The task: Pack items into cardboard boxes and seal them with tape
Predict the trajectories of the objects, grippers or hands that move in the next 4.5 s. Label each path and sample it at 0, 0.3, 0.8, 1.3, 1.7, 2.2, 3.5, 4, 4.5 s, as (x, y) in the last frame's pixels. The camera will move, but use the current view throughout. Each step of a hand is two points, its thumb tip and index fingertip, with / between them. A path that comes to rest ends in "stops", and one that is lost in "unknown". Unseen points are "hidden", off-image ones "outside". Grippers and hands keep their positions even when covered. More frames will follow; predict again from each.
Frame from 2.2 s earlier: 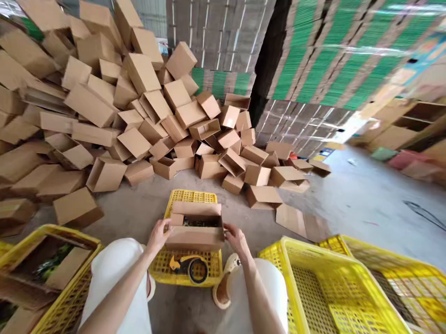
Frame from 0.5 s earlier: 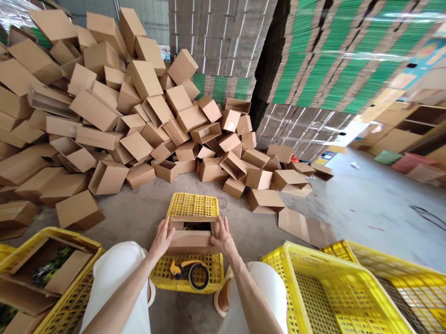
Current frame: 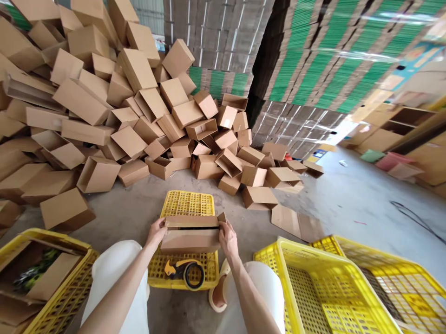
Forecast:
cardboard box filled with green and black items: (191, 234) (192, 234) (193, 237) (188, 237) (185, 233) (184, 235) (184, 235) (183, 235) (183, 240)
left hand: (167, 226)/(168, 218) (175, 222)/(160, 212) (177, 226)/(169, 202) (171, 226)/(163, 202) (162, 219)/(153, 202) (152, 223)/(152, 222) (167, 234)/(159, 224) (153, 225)/(148, 223) (147, 220)/(150, 225)
right hand: (222, 230)/(217, 221) (218, 227)/(215, 228) (216, 233)/(213, 235) (213, 239)/(214, 241) (215, 238)/(216, 242) (217, 239)/(215, 222) (205, 229)/(203, 219) (217, 234)/(209, 229) (207, 242)/(204, 239)

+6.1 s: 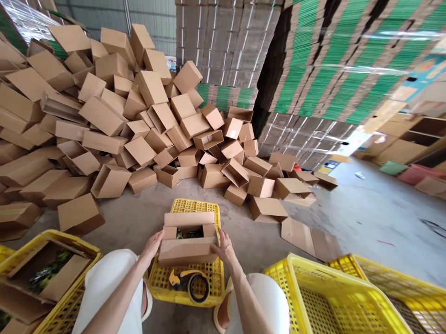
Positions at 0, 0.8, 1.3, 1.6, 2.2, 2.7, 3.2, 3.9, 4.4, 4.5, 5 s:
right hand: (214, 245)/(215, 227) (210, 234)/(206, 233) (220, 233)/(216, 238) (207, 244)/(214, 239) (227, 238)/(231, 227) (216, 246)/(224, 221) (212, 242)/(209, 236) (210, 242)/(209, 245) (222, 241)/(217, 228) (227, 242)/(219, 236) (212, 250)/(217, 263)

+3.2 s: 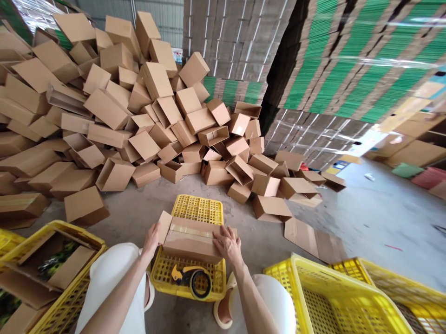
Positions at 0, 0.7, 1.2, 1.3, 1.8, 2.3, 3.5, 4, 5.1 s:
left hand: (159, 220)/(161, 225) (177, 241)/(173, 233) (168, 229)/(169, 229) (161, 225)/(163, 228) (154, 222)/(161, 228) (166, 230)/(169, 230) (164, 240)/(168, 232) (172, 235)/(168, 228) (196, 237)/(183, 223)
right hand: (215, 240)/(212, 234) (213, 240)/(212, 243) (226, 240)/(221, 227) (230, 241)/(223, 234) (215, 249)/(220, 262) (206, 250)/(209, 222) (222, 243)/(218, 234) (218, 226)/(219, 219) (204, 236)/(208, 228)

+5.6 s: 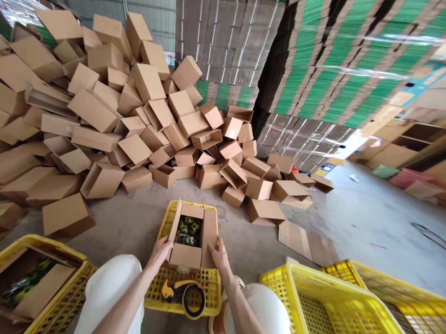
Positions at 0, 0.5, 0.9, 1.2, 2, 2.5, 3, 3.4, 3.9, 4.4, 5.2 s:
cardboard box filled with green and black items: (190, 238) (188, 241) (191, 240) (192, 237) (190, 245) (191, 246) (192, 244) (189, 251) stops
left hand: (172, 244)/(173, 239) (163, 245)/(165, 245) (178, 238)/(174, 242) (180, 234)/(174, 239) (163, 230)/(163, 229) (153, 238)/(153, 239) (157, 236)/(157, 235) (156, 234)/(159, 236) (170, 249)/(167, 236) (172, 248)/(164, 235) (154, 232)/(155, 236)
right hand: (209, 245)/(213, 235) (204, 252)/(208, 240) (199, 238)/(196, 223) (204, 225)/(203, 207) (223, 252)/(222, 255) (220, 266)/(221, 253) (217, 244)/(224, 226) (212, 247)/(211, 245) (216, 249)/(232, 243) (210, 256)/(210, 255) (227, 255)/(221, 260)

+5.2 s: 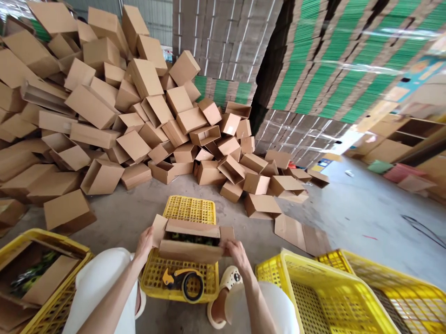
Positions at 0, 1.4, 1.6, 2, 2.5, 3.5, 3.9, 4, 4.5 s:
left hand: (155, 224)/(157, 228) (166, 239)/(165, 231) (165, 234)/(165, 236) (169, 238)/(163, 229) (169, 238)/(162, 224) (167, 233)/(165, 234) (175, 250)/(163, 230) (177, 249)/(163, 230) (161, 229)/(160, 226)
right hand: (225, 244)/(219, 249) (220, 260)/(213, 248) (215, 253)/(213, 246) (215, 243)/(219, 222) (213, 232)/(209, 234) (218, 240)/(217, 240) (206, 248)/(214, 244) (206, 248)/(212, 242) (230, 252)/(229, 232)

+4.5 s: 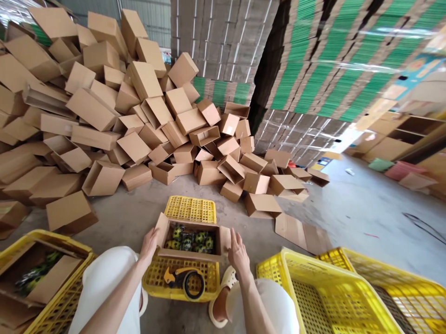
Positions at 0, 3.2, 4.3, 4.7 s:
right hand: (229, 250)/(229, 231) (197, 244)/(195, 233) (210, 252)/(209, 248) (223, 252)/(220, 254)

